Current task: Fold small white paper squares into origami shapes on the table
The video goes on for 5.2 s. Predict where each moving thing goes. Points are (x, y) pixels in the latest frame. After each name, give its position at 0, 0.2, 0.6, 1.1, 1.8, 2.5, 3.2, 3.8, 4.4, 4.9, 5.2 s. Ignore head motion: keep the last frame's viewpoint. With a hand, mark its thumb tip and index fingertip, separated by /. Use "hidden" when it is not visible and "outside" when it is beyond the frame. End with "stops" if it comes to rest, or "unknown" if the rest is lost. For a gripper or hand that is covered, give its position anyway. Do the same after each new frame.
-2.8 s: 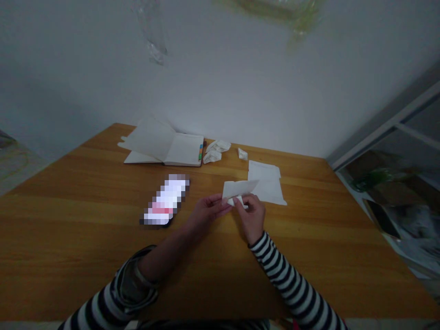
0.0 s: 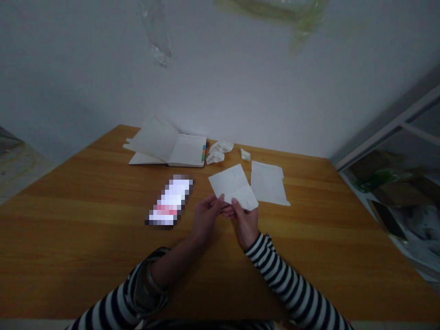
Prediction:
small creased white paper square: (234, 187) (234, 187) (230, 186) (234, 187) (230, 230) (221, 211) (235, 189) (230, 184) (226, 190) stops
left hand: (227, 196)/(228, 197) (227, 196)/(228, 198) (221, 194)/(221, 192) (231, 200)/(231, 203) (233, 211)/(233, 200) (228, 201)/(225, 201) (214, 183)/(210, 169) (230, 202)/(231, 203) (225, 195)/(217, 204) (226, 195)/(220, 203) (227, 198)/(221, 201)
right hand: (234, 199)/(230, 203) (234, 199)/(231, 203) (236, 198)/(228, 212) (240, 198)/(232, 214) (242, 227)/(243, 235) (236, 217)/(233, 212) (246, 201)/(246, 199) (235, 207)/(236, 198) (230, 211)/(231, 201) (233, 207)/(233, 202) (234, 206)/(235, 203)

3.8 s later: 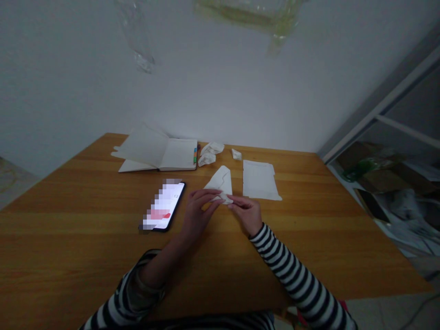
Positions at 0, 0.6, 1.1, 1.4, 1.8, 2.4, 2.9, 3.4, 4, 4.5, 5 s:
small creased white paper square: (221, 183) (217, 190) (218, 189) (218, 190) (216, 197) (217, 199) (221, 196) (224, 189) (224, 189) (224, 190) (202, 184)
left hand: (222, 201)/(222, 202) (216, 195)/(210, 204) (218, 195)/(212, 204) (219, 198)/(214, 201) (220, 203)/(212, 191) (220, 206)/(218, 199) (218, 197)/(215, 191) (227, 199)/(223, 213) unknown
right hand: (227, 206)/(227, 197) (223, 210)/(223, 201) (225, 205)/(225, 201) (226, 205)/(227, 202) (227, 205)/(230, 203) (224, 209)/(222, 211) (225, 208)/(226, 219) (225, 202)/(220, 208) (226, 201)/(221, 210) (226, 201)/(220, 209) (227, 203)/(226, 196)

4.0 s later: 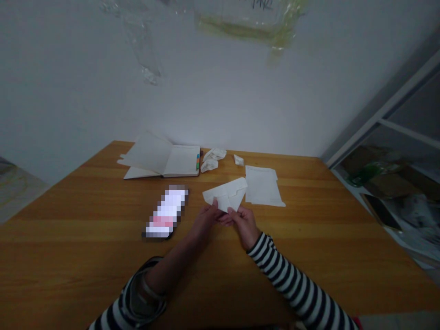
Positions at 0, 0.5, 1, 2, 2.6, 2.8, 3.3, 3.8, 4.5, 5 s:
small creased white paper square: (227, 195) (227, 196) (205, 191) (229, 209) (218, 228) (214, 221) (228, 224) (233, 229) (236, 227) (237, 224)
right hand: (229, 208)/(224, 217) (229, 208)/(223, 216) (230, 210)/(229, 203) (230, 219)/(224, 218) (228, 222)/(222, 209) (232, 220)/(223, 216) (243, 226)/(234, 222) (249, 238)/(241, 236) (250, 236)/(245, 237) (248, 229)/(250, 231)

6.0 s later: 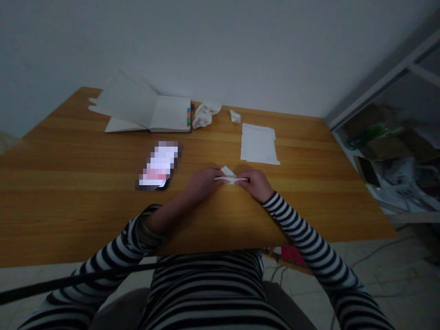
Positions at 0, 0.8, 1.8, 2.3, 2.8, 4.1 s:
small creased white paper square: (230, 177) (228, 175) (223, 175) (221, 175) (223, 174) (216, 160)
left hand: (226, 182)/(225, 183) (223, 177)/(221, 177) (209, 179)/(210, 168) (194, 181)/(208, 171) (197, 185)/(205, 173) (212, 167)/(207, 174)
right hand: (236, 182)/(235, 183) (239, 175)/(241, 171) (236, 177)/(233, 175) (221, 194)/(211, 180) (226, 186)/(220, 176) (230, 160)/(238, 145)

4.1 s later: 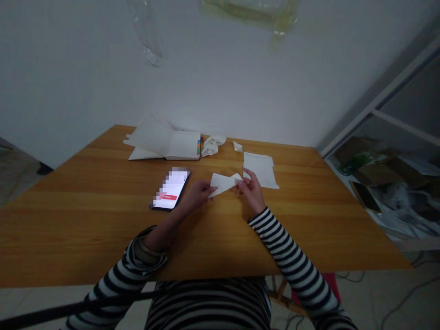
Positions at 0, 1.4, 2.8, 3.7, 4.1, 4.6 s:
left hand: (220, 189)/(215, 196) (218, 185)/(214, 177) (214, 190)/(213, 189) (213, 187)/(207, 186) (213, 186)/(208, 186) (211, 199)/(219, 190)
right hand: (236, 183)/(242, 170) (234, 191)/(229, 184) (230, 192)/(232, 194) (231, 189)/(235, 187) (227, 192)/(222, 185) (223, 197)/(217, 188)

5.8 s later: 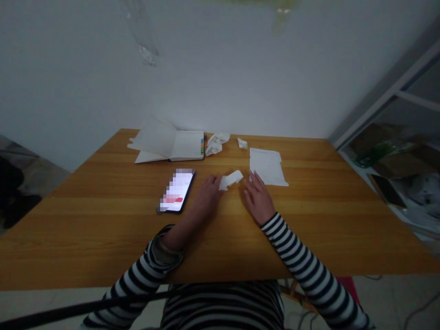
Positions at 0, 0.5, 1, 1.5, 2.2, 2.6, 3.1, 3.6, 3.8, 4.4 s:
small creased white paper square: (231, 180) (222, 176) (226, 183) (228, 180) (229, 182) (222, 182) (228, 181) (225, 190) (228, 192) (229, 190)
left hand: (223, 191)/(223, 180) (229, 180)/(230, 180) (233, 185)/(232, 193) (232, 187)/(232, 193) (231, 185)/(226, 182) (224, 183)/(219, 176) (222, 180)/(211, 166) (215, 194)/(221, 190) (215, 201)/(224, 193) (222, 190)/(224, 188)
right hand: (247, 191)/(242, 182) (229, 186)/(228, 172) (231, 187)/(232, 173) (227, 197)/(225, 178) (237, 184)/(224, 179) (228, 196)/(224, 179) (238, 184)/(238, 184) (240, 194)/(232, 194) (237, 200)/(230, 198) (237, 188)/(239, 189)

